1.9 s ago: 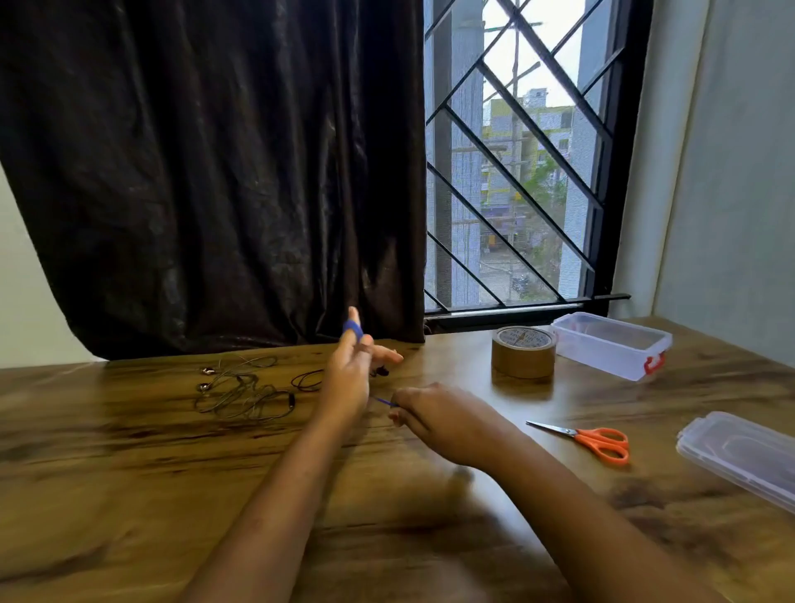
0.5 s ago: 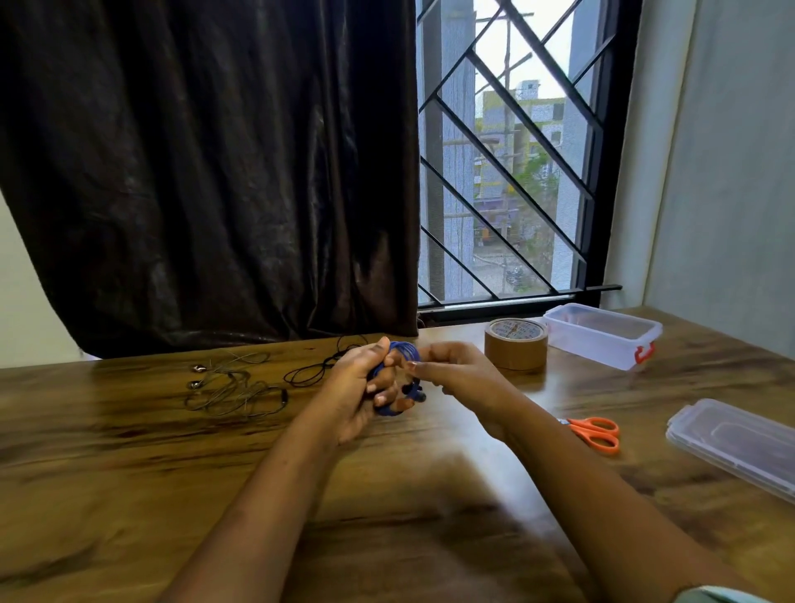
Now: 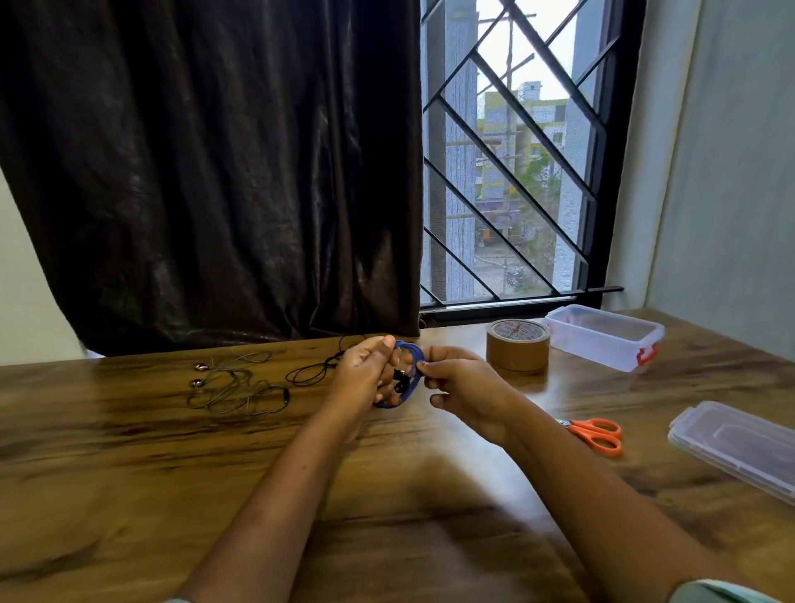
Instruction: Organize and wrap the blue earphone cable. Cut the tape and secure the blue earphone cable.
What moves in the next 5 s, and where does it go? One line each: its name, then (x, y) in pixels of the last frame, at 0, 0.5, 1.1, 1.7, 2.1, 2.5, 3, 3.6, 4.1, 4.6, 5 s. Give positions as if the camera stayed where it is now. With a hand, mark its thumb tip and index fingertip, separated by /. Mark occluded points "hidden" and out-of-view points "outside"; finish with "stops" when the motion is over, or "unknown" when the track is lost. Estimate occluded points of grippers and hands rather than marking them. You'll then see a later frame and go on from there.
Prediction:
blue earphone cable: (400, 374) (407, 380) (421, 415) (430, 425) stops
brown tape roll: (518, 346) (518, 346) (518, 346) (518, 346) (518, 346) (520, 349) (436, 347) (427, 359) (439, 359) (455, 364) (453, 366)
left hand: (390, 336)/(401, 363) (396, 341)/(410, 364) (404, 385)/(406, 403) (400, 385)/(398, 396) (449, 382)/(444, 393) (445, 388)/(442, 398) (421, 347)/(403, 321) (409, 353)/(408, 355) (413, 348)/(413, 355) (428, 355)/(432, 361) (418, 354)/(422, 361)
right hand: (418, 368)/(401, 366) (418, 384)/(408, 380) (430, 391)/(433, 389) (441, 386)/(434, 393) (544, 359)/(531, 343) (545, 354)/(527, 340) (442, 357)/(447, 348) (435, 372)/(440, 359) (436, 359)/(444, 352) (449, 358)/(455, 343) (474, 369)/(438, 354)

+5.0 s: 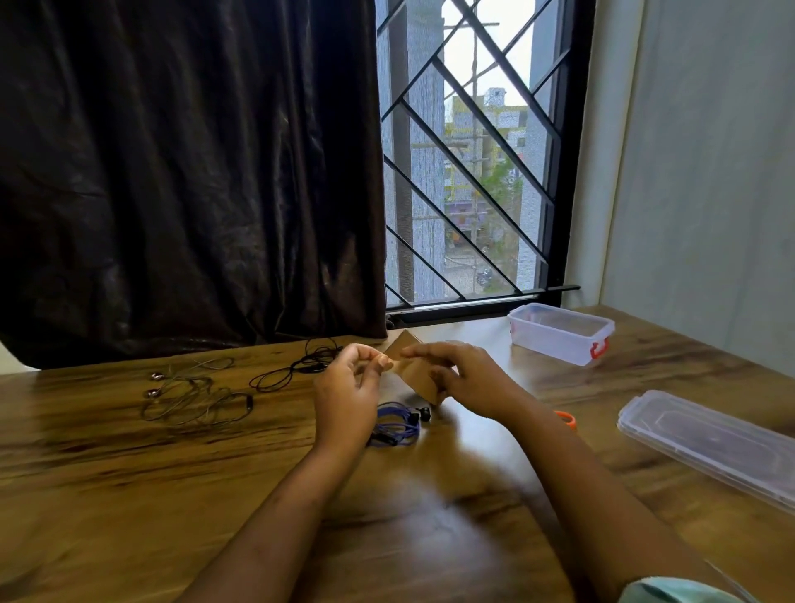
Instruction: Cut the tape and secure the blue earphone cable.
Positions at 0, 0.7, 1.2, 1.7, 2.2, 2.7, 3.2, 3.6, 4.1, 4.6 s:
brown tape roll: (416, 366) (436, 359) (431, 365) (431, 363) (424, 354) (403, 373) stops
orange-handled scissors: (564, 420) (564, 420) (564, 420) (564, 420) (564, 420) (564, 420) (509, 443) (463, 429) (423, 459) (436, 438)
left hand: (382, 355)/(386, 361) (404, 377)/(405, 381) (385, 388)/(377, 390) (378, 390)/(373, 389) (366, 380)/(362, 384) (360, 385)/(355, 385) (362, 390)/(357, 388) (361, 389)/(355, 387) stops
right hand: (438, 368)/(403, 354) (438, 383)/(426, 343) (436, 381)/(405, 357) (434, 386)/(405, 353) (418, 372)/(394, 346) (484, 379)/(457, 338) (520, 425)/(529, 429) (495, 414)/(488, 394) (449, 435)/(436, 427) (479, 424)/(475, 414)

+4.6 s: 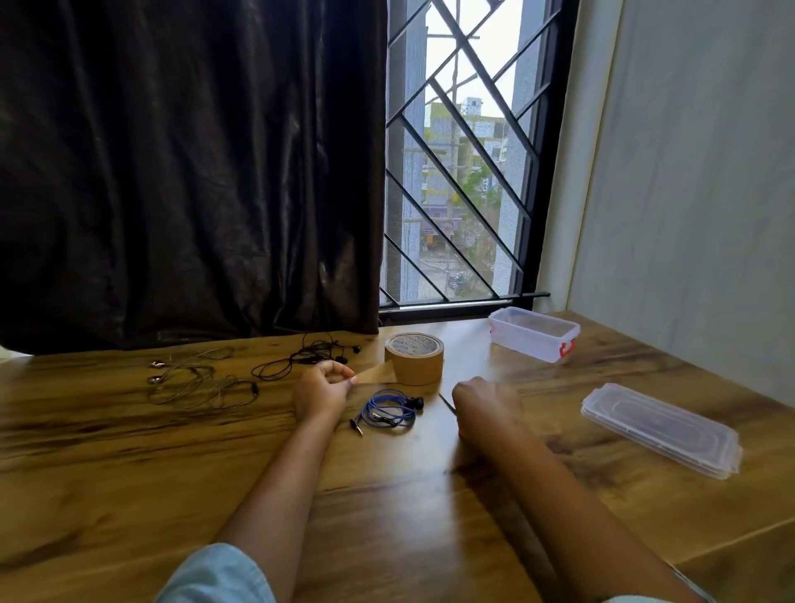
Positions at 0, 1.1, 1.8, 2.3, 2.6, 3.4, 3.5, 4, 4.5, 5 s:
brown tape roll: (414, 358) (414, 358) (414, 358) (414, 358) (414, 358) (414, 358) (414, 358) (439, 348) (458, 346) (458, 346)
orange-handled scissors: (451, 408) (401, 350) (383, 359) (387, 357) (399, 341) (482, 387) (474, 382) (504, 388) stops
small piece of brown tape: hidden hidden hidden (363, 374) (359, 373) (367, 370) (366, 369) (373, 370) (384, 369) (383, 369)
left hand: (357, 377)/(353, 374) (359, 376)/(354, 375) (358, 376)/(355, 374) (353, 374)/(350, 373) (345, 368)/(341, 367) (354, 369)/(350, 367) (355, 369)/(351, 368) (360, 367)/(358, 365) (372, 367)/(368, 365) (374, 365)/(367, 359)
right hand: (469, 408)/(464, 401) (411, 336)/(395, 323) (382, 332)/(381, 331) (391, 326)/(386, 327) (409, 322)/(402, 319) (488, 393)/(492, 388) (479, 372)/(473, 361) (451, 361)/(446, 353) (407, 335)/(410, 331) (394, 363)/(391, 361)

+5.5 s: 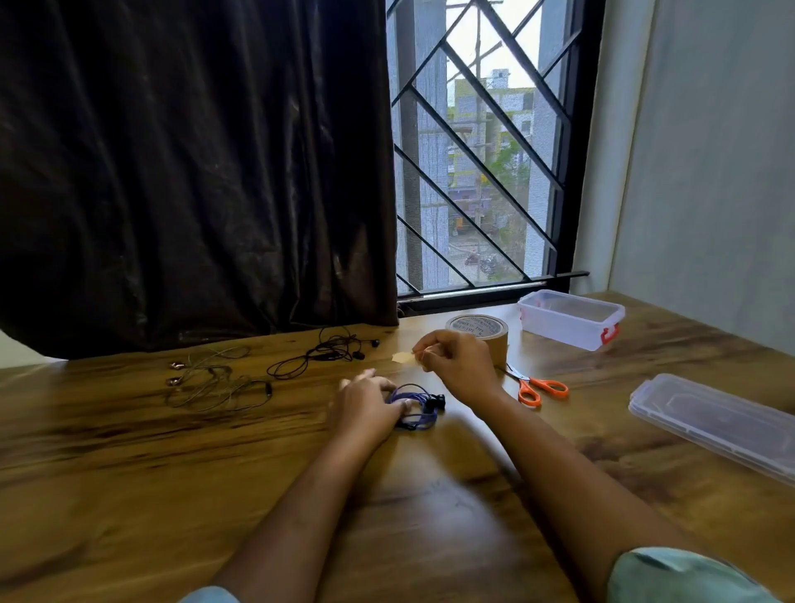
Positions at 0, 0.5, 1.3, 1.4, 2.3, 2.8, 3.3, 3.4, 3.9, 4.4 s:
blue earphone cable: (415, 408) (406, 396) (407, 389) (407, 389) (404, 382) (398, 383) (401, 384) (400, 381) (405, 363) (403, 362)
left hand: (406, 395)/(391, 372) (382, 378)/(384, 372) (397, 364)/(390, 336) (398, 365)/(393, 331) (399, 362)/(401, 351) (389, 366)/(396, 353) (394, 364)/(396, 348) (392, 363)/(394, 348) (395, 359)/(389, 346) (397, 357)/(393, 350)
right hand: (424, 353)/(415, 352) (415, 364)/(405, 359) (409, 355)/(408, 347) (408, 354)/(408, 347) (407, 349)/(424, 344) (402, 364)/(419, 347) (397, 370)/(401, 343) (396, 369)/(399, 335) (406, 360)/(415, 305) (406, 354)/(423, 295)

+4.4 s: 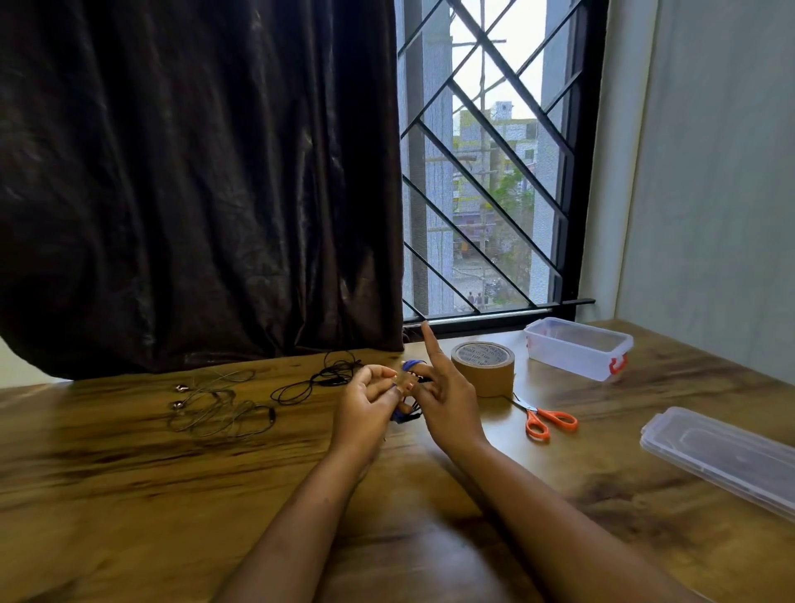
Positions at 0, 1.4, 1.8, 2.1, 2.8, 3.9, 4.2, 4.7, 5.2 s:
blue earphone cable: (409, 390) (412, 384) (413, 381) (413, 380) (417, 373) (418, 372) (407, 381) (407, 382) (412, 376)
left hand: (403, 385)/(399, 378) (410, 376)/(412, 362) (410, 377)/(393, 353) (402, 378)/(391, 372) (405, 383)/(409, 364) (407, 367)/(411, 373) (390, 363)/(402, 372) (377, 363)/(394, 369) (402, 371)/(406, 369)
right hand: (412, 383)/(429, 323) (422, 372)/(449, 311) (419, 374)/(449, 310) (417, 371)/(456, 310) (417, 369)/(463, 308) (407, 368)/(469, 306) (402, 370)/(460, 307) (417, 373)/(452, 309) (413, 369)/(456, 308)

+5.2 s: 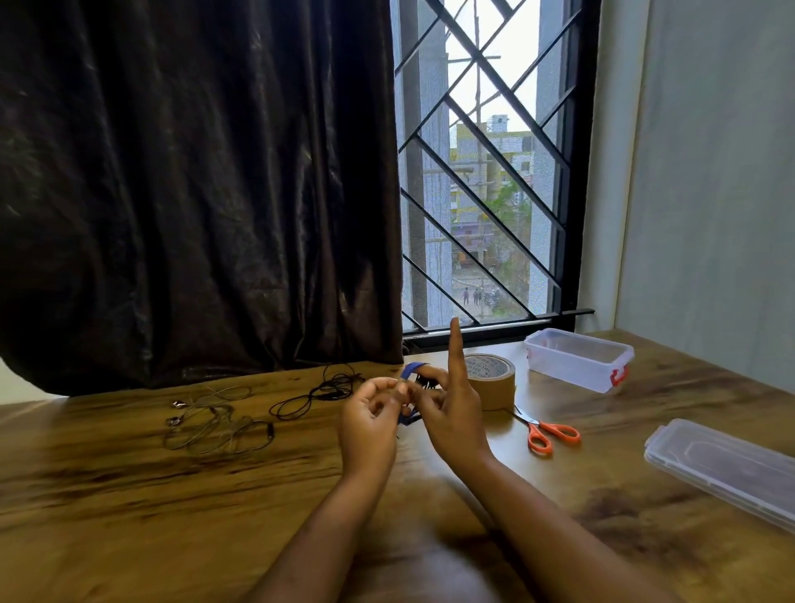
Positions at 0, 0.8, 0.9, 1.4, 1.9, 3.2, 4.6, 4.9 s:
blue earphone cable: (412, 390) (415, 394) (416, 394) (415, 402) (420, 402) (414, 394) (406, 416) (405, 418)
small piece of brown tape: (404, 388) (406, 390) (407, 389) (408, 393) (412, 392) (409, 379) (392, 393) (390, 396)
left hand: (402, 386)/(406, 384) (401, 386)/(416, 391) (404, 388)/(420, 392) (405, 397)/(419, 393) (411, 394)/(399, 372) (399, 375)/(404, 395) (392, 397)/(390, 384) (381, 405)/(382, 391)
right hand: (414, 383)/(456, 322) (412, 387)/(453, 325) (413, 388)/(451, 326) (413, 386)/(452, 327) (418, 387)/(462, 325) (428, 389)/(467, 323) (398, 410)/(398, 408) (405, 408)/(405, 412)

